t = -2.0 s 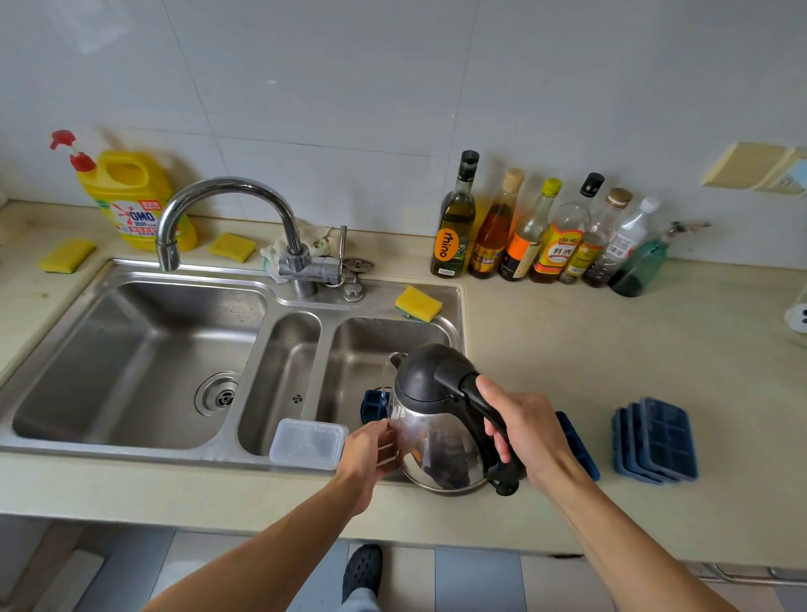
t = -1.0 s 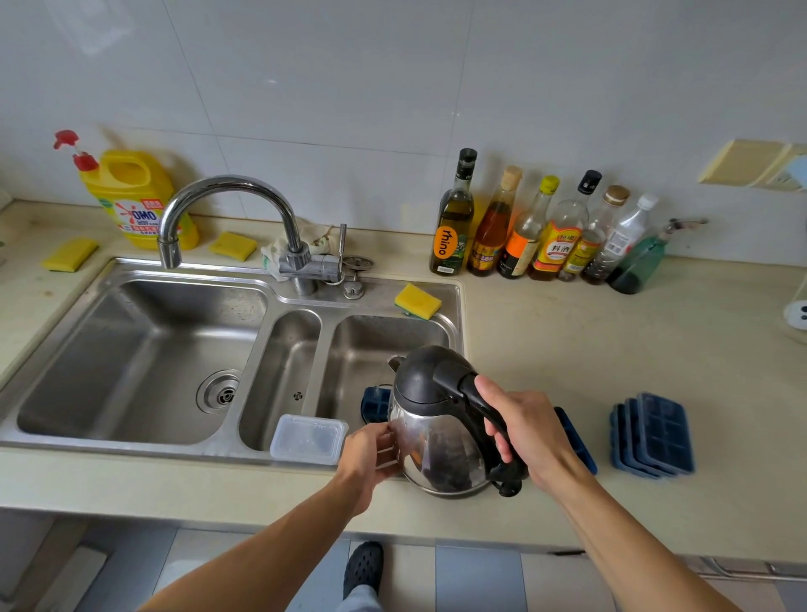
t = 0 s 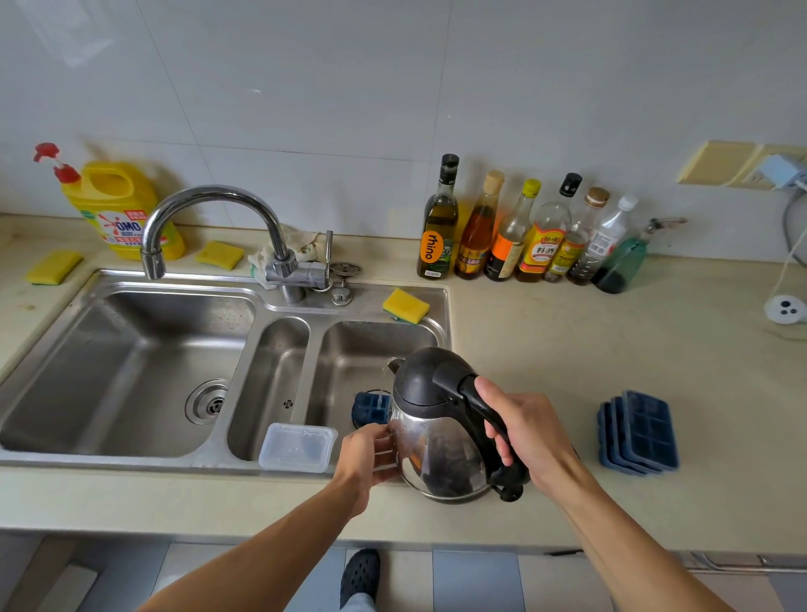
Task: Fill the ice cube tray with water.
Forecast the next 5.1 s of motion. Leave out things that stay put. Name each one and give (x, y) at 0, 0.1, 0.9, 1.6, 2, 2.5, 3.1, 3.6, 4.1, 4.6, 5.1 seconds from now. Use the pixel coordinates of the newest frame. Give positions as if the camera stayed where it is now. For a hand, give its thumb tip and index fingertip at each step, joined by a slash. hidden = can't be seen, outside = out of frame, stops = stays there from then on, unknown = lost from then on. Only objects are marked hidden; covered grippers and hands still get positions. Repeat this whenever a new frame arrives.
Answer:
steel kettle with black handle: (445, 427) (447, 426) (457, 427) (454, 420) (450, 425) (447, 418) (479, 347) (504, 322) stops
left hand: (384, 431)/(401, 438) (384, 431)/(401, 436) (393, 430)/(407, 436) (391, 423)/(406, 429) (386, 429)/(402, 436) (389, 420)/(403, 426) (433, 323)/(447, 318) (470, 313)/(470, 297) (411, 341)/(415, 340) (258, 437)/(261, 449) (259, 440)/(262, 445)
right hand: (477, 377)/(488, 433) (479, 376)/(488, 431) (494, 376)/(505, 434) (489, 367)/(499, 423) (482, 373)/(493, 427) (485, 370)/(494, 425) (531, 323)/(512, 362) (548, 308)/(530, 341) (514, 297)/(512, 318) (340, 434)/(345, 445) (325, 442)/(335, 455)

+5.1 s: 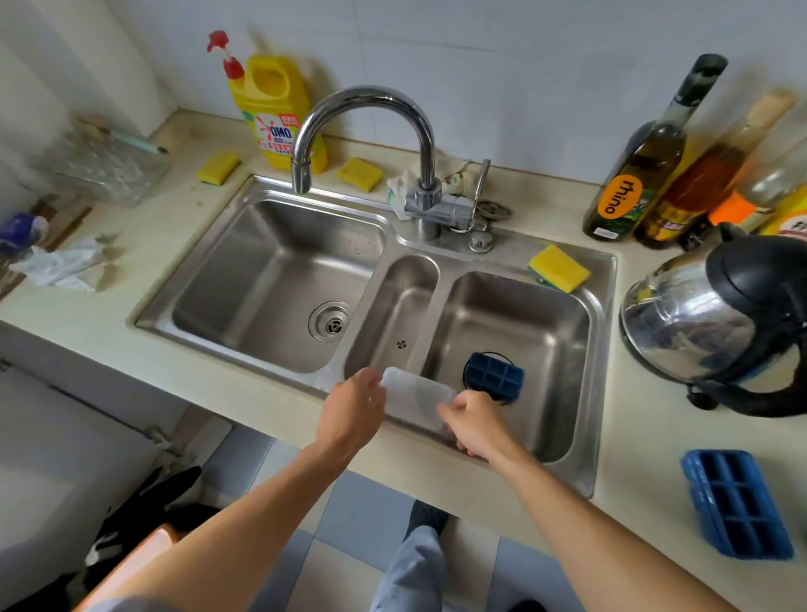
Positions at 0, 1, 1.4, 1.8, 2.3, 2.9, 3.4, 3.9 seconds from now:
blue ice cube tray: (493, 377) (493, 377) (494, 374) (494, 375) (499, 364) (522, 365) (542, 380) (580, 331)
translucent plastic tray lid: (416, 397) (494, 372) (495, 373) (495, 375) (499, 363) (522, 364) (541, 378) (579, 329)
left hand: (375, 384)/(376, 388) (467, 364)/(467, 359) (466, 360)/(468, 357) (465, 363)/(468, 361) (493, 316)/(474, 342) (506, 317)/(499, 342) (530, 320)/(522, 348) (568, 285)/(553, 318)
right hand: (440, 405)/(447, 420) (515, 386)/(517, 382) (525, 387)/(520, 386) (521, 389)/(513, 395) (526, 379)/(516, 382) (556, 326)/(569, 369) (557, 329)/(564, 382) (626, 303)/(592, 351)

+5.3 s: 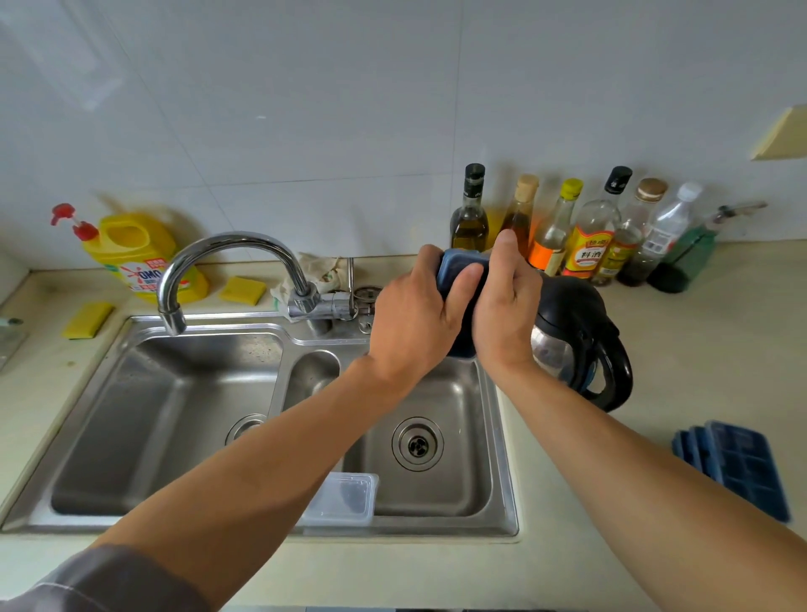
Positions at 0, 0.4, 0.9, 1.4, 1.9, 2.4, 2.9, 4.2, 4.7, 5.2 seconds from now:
blue ice cube tray: (463, 304) (455, 334) (413, 350) (419, 368) (437, 384) (697, 437) (784, 470) (760, 468) stops
translucent plastic tray lid: (463, 300) (455, 331) (414, 348) (419, 366) (438, 381) (697, 434) (785, 465) (762, 464) stops
left hand: (475, 262)/(446, 267) (463, 292)/(438, 305) (403, 313)/(407, 336) (404, 315)/(402, 344) (422, 328)/(424, 356) (648, 408)/(641, 425) (763, 479)/(779, 456) (573, 460)/(567, 448) (571, 463)/(570, 457) (561, 460)/(571, 453)
right hand: (508, 235)/(480, 284) (490, 274)/(454, 305) (422, 367)/(419, 369) (426, 382)/(423, 386) (448, 392)/(454, 392) (723, 458)/(726, 467) outside/(805, 484) (652, 502)/(672, 512) (656, 511)/(653, 514) (643, 507)/(646, 490)

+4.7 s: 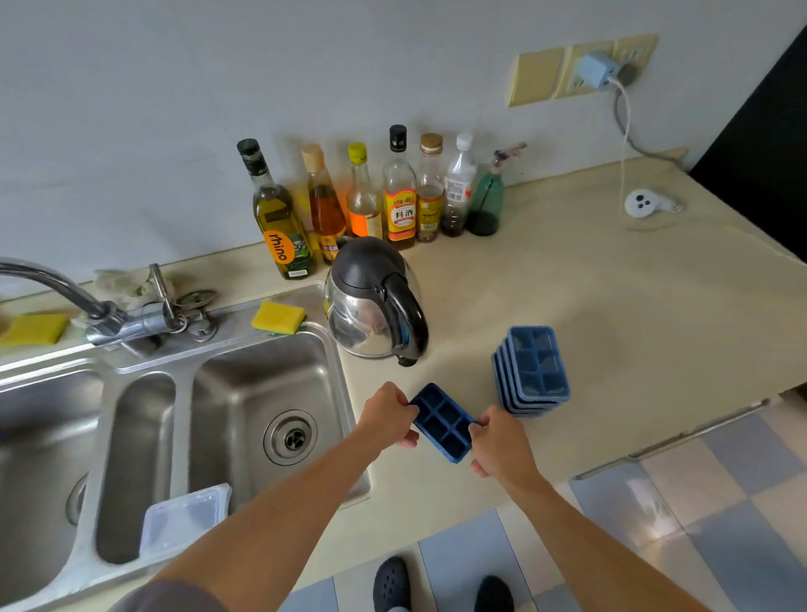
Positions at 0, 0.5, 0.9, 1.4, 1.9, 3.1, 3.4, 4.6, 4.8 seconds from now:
blue ice cube tray: (443, 423) (441, 415) (433, 411) (436, 417) (448, 424) (346, 425) (273, 425) (284, 436) (284, 436)
left hand: (406, 410)/(406, 405) (395, 410)/(404, 401) (395, 407)/(397, 403) (398, 409)/(397, 412) (406, 427)/(409, 430) (310, 425)/(317, 422) (241, 431)/(249, 428) (256, 419)/(260, 418) (270, 400)/(276, 405)
right hand: (478, 428)/(476, 431) (466, 428)/(469, 412) (462, 419)/(459, 402) (463, 428)/(457, 415) (476, 430)/(472, 420) (371, 419)/(374, 412) (296, 415)/(295, 415) (311, 394)/(316, 381) (353, 339)/(357, 344)

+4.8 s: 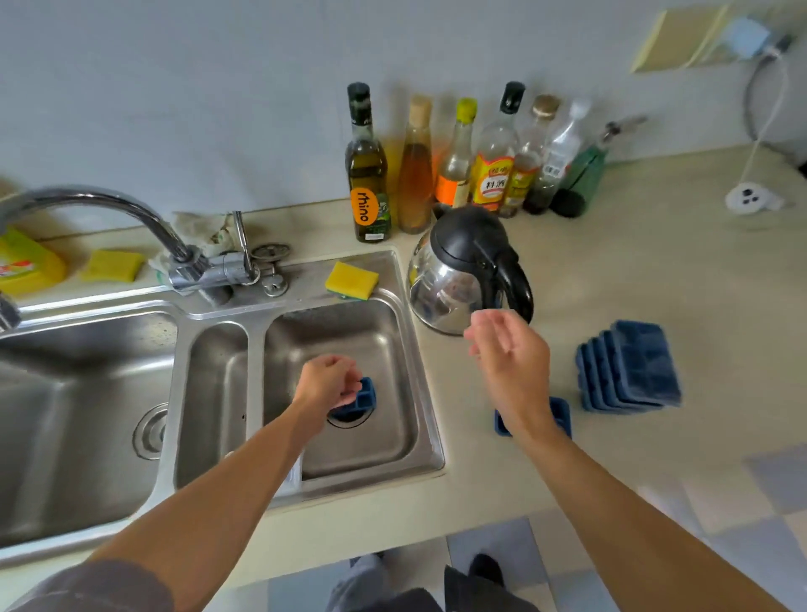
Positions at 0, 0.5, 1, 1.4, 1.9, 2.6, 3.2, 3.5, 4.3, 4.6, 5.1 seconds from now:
steel kettle with black handle: (464, 271) (463, 274) (455, 284) (427, 337) (413, 412) (407, 422) (400, 417) (399, 417) (396, 423) (394, 428) (404, 433)
left hand: (349, 364)/(355, 369) (375, 337)/(385, 343) (371, 332)/(381, 339) (358, 350)/(369, 352) (345, 413)/(376, 423) (338, 435)/(365, 451) (336, 433)/(355, 456) (334, 433)/(353, 459) (331, 444)/(350, 465) (329, 451)/(348, 470) (336, 456)/(354, 481)
right hand: (476, 315)/(469, 321) (527, 250)/(509, 298) (507, 269)/(480, 312) (482, 326)/(466, 380) (465, 382)/(469, 457) (426, 386)/(439, 447) (411, 376)/(425, 436) (410, 374)/(423, 433) (403, 382)/(427, 439) (398, 388)/(431, 441) (413, 395)/(436, 450)

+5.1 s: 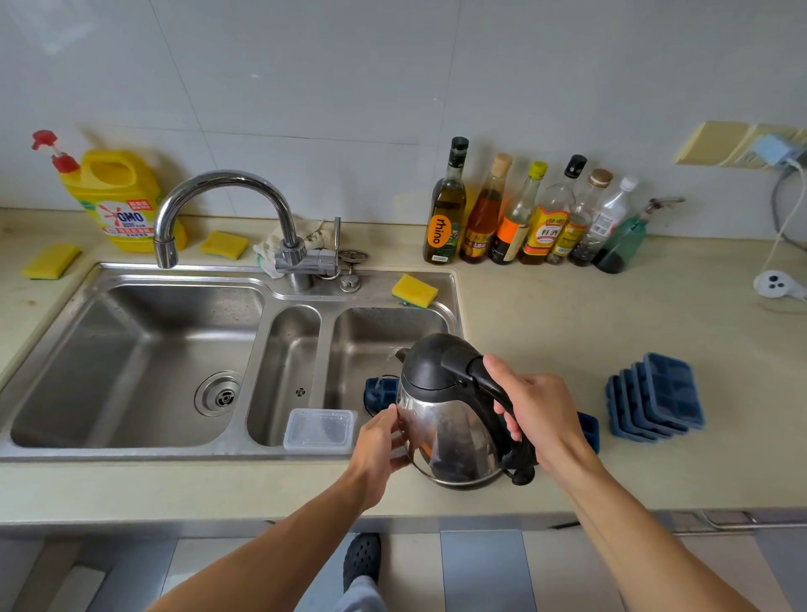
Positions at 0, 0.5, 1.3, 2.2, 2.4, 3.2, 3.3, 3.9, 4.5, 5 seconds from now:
steel kettle with black handle: (454, 411) (475, 414) (479, 397) (453, 391) (455, 390) (472, 378) (474, 372) (510, 292) (527, 270) (541, 275)
left hand: (398, 415)/(414, 435) (412, 412)/(429, 435) (411, 396)/(435, 418) (392, 395)/(412, 415) (395, 394)/(416, 411) (408, 383)/(432, 400) (413, 372)/(432, 389) (471, 301)/(471, 299) (491, 284)/(492, 285) (386, 346)/(388, 346)
right hand: (487, 356)/(494, 409) (510, 357)/(514, 412) (514, 344)/(517, 397) (483, 336)/(493, 388) (488, 337)/(496, 390) (513, 334)/(515, 386) (520, 331)/(518, 383) (560, 292)/(541, 326) (567, 279)/(554, 311) (495, 295)/(498, 318)

